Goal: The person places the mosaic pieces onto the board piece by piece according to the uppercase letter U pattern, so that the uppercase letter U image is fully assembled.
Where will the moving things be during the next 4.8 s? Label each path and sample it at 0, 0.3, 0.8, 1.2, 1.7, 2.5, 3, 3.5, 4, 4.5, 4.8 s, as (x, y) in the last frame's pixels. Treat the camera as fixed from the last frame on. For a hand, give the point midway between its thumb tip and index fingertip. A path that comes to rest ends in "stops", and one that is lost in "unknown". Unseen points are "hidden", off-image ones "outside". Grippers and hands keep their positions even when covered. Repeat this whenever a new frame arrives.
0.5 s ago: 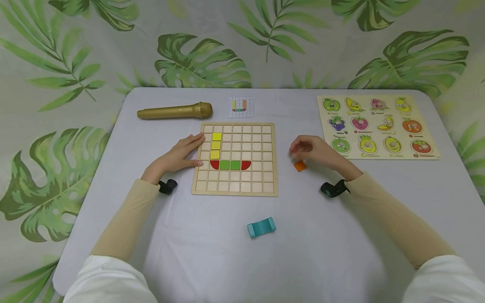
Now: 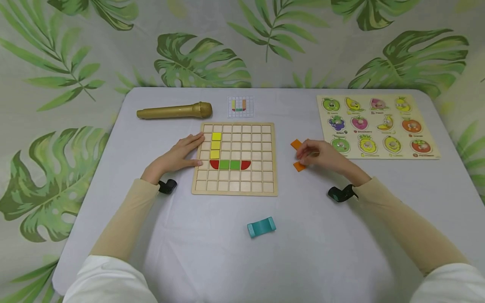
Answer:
orange square mosaic piece: (299, 166) (300, 166) (299, 166) (284, 160) (251, 155) (246, 155) stops
orange square mosaic piece: (296, 144) (296, 144) (296, 144) (296, 144) (296, 144) (296, 144) (296, 144) (296, 145) (296, 145) (282, 145) (261, 144)
right hand: (301, 159) (301, 163) (301, 164) (286, 157) (254, 152) (259, 148) (296, 139) (301, 141) (299, 144) (284, 142) (264, 141)

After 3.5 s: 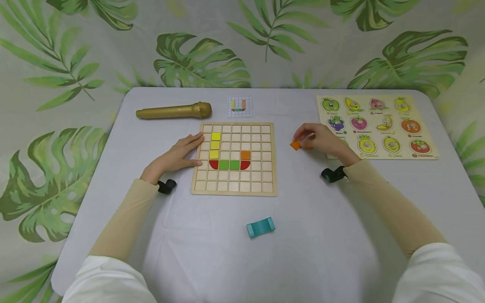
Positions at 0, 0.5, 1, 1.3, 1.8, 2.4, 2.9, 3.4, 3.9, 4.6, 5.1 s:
orange square mosaic piece: (296, 145) (295, 145) (281, 145) (261, 144) (246, 145) stops
right hand: (300, 141) (298, 144) (284, 142) (263, 141) (248, 143) (258, 140) (295, 136) (315, 136) (310, 143) (305, 145) (303, 144)

